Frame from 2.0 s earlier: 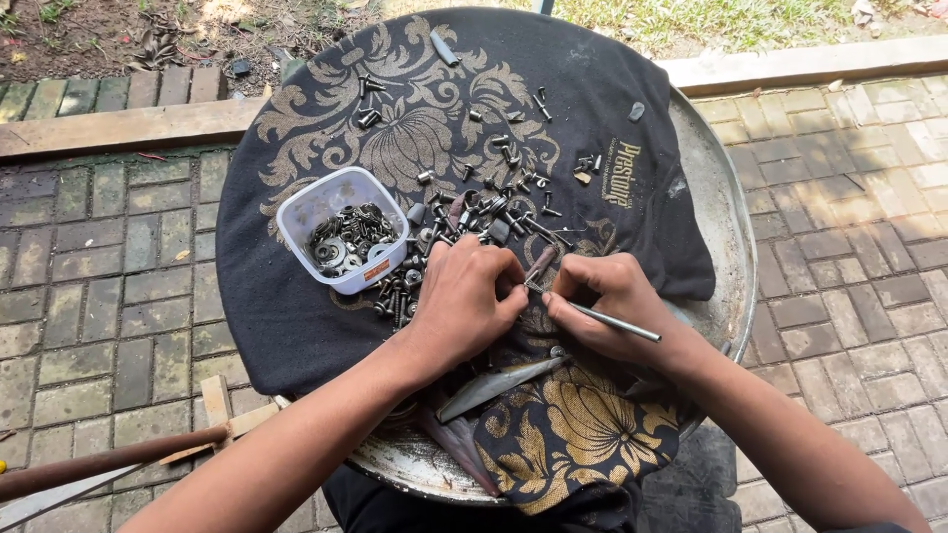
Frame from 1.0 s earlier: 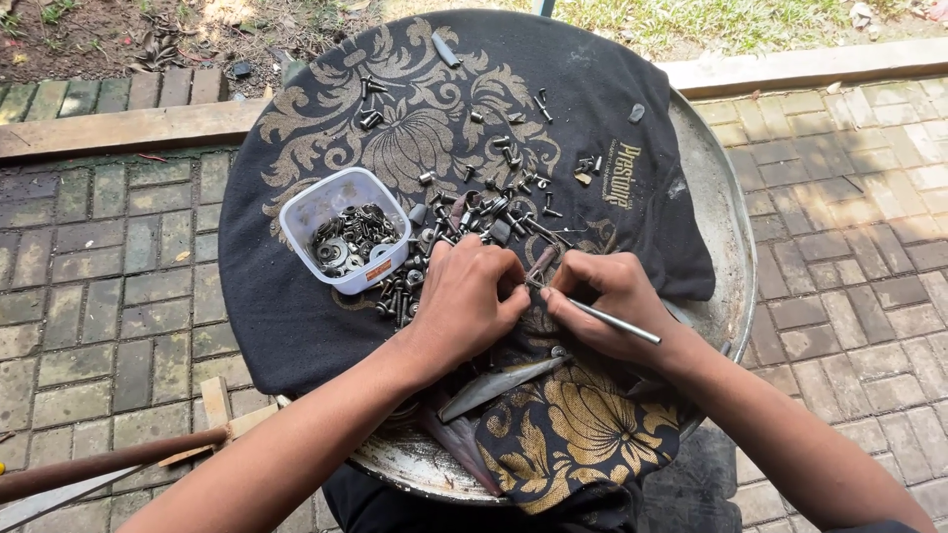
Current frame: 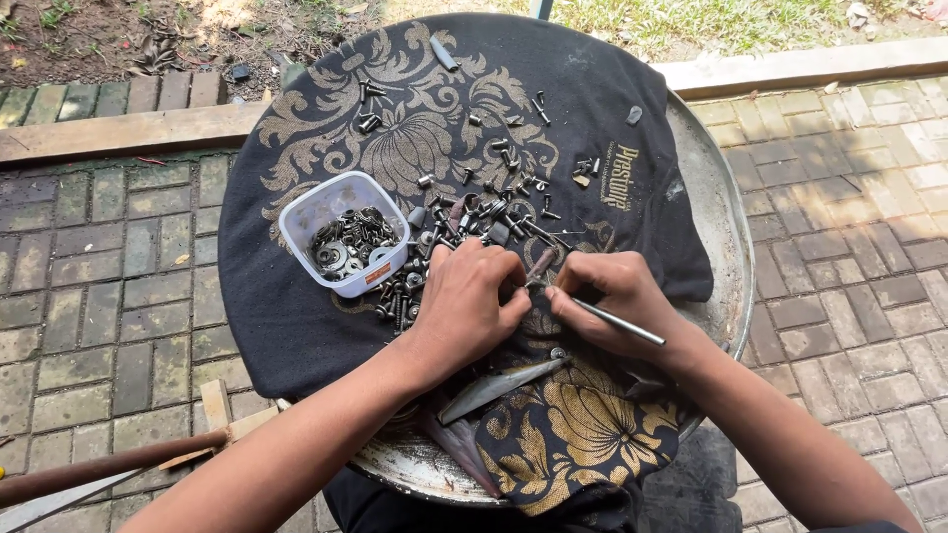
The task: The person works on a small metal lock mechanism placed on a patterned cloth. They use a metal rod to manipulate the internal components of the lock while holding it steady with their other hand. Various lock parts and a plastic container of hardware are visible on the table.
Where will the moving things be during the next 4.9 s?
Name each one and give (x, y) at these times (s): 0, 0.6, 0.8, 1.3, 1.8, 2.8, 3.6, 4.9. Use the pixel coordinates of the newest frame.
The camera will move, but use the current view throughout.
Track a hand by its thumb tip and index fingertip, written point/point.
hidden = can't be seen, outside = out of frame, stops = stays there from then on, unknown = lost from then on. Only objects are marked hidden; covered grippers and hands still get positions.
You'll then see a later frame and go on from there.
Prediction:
right hand: (552, 289)/(581, 308) (561, 276)/(583, 298) (550, 293)/(576, 310) (553, 276)/(550, 273) (546, 287)/(545, 284) (553, 278)/(539, 273) (547, 302)/(563, 309) (552, 297)/(562, 300)

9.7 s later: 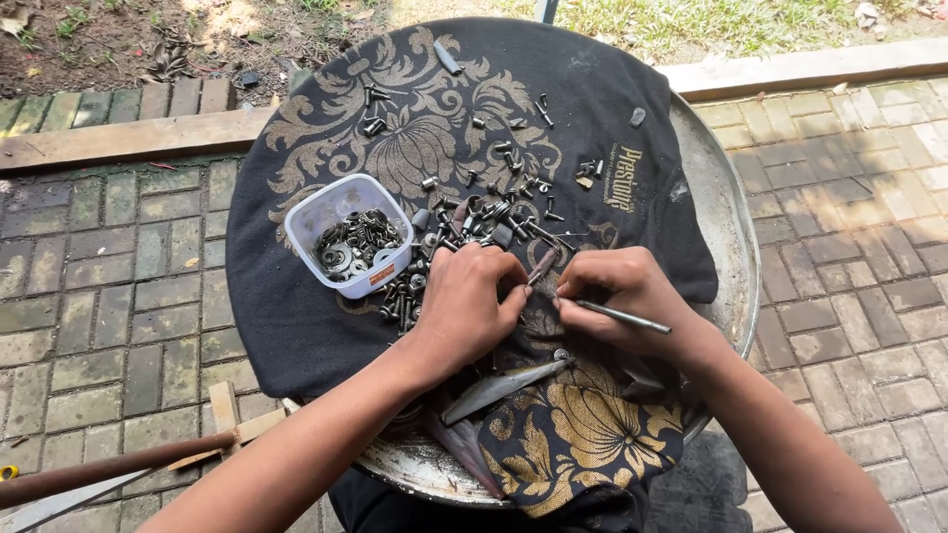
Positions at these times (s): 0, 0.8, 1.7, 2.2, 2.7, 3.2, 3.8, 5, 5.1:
thin metal rod: (609, 312) (606, 313) (605, 316) (602, 319) (603, 318) (601, 313) (601, 306) (598, 249) (598, 249)
left hand: (521, 290)/(520, 289) (522, 293)/(520, 289) (521, 292)/(527, 271) (521, 294)/(528, 271) (519, 292)/(525, 267) (518, 291)/(520, 265) stops
right hand: (555, 301)/(579, 305) (557, 297)/(568, 300) (554, 301)/(575, 305) (555, 305)/(575, 309) (552, 308)/(572, 313) (551, 301)/(566, 303) (548, 294)/(550, 294) (563, 256)/(589, 268) (561, 255)/(593, 268)

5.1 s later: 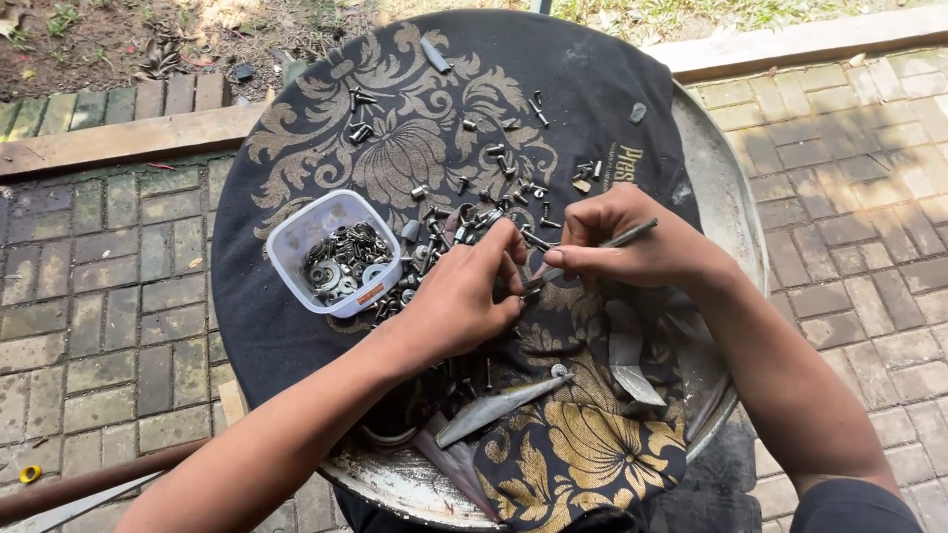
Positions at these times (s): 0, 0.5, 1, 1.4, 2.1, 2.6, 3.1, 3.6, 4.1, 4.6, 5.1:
thin metal rod: (595, 252) (595, 264) (602, 242) (601, 257) (602, 263) (603, 255) (606, 263) (608, 266) (599, 275) stops
left hand: (513, 307)/(519, 262) (510, 302)/(518, 262) (505, 295)/(518, 260) (505, 296)/(517, 259) (507, 291)/(519, 262) (509, 294)/(522, 271) (504, 303)/(526, 268) (512, 297)/(525, 277) (510, 287)/(517, 272) stops
right hand: (557, 259)/(590, 271) (554, 269)/(595, 284) (550, 242)/(595, 263) (556, 265)/(600, 277) (555, 276)/(599, 283) (557, 263)/(573, 274) (573, 283)/(584, 282) (573, 287)/(586, 283) (564, 285)/(587, 286) (567, 293)/(590, 295) (563, 284)/(586, 287)

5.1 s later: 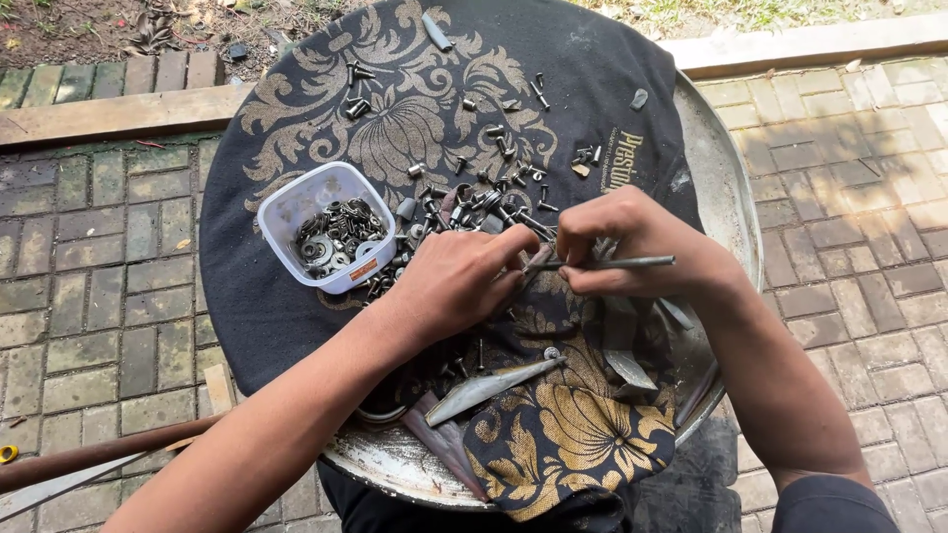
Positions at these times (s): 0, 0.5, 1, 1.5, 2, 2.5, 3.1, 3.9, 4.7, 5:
thin metal rod: (601, 264) (597, 282) (596, 285) (597, 277) (599, 275) (600, 282) (597, 280) (599, 279) (610, 267) (613, 267)

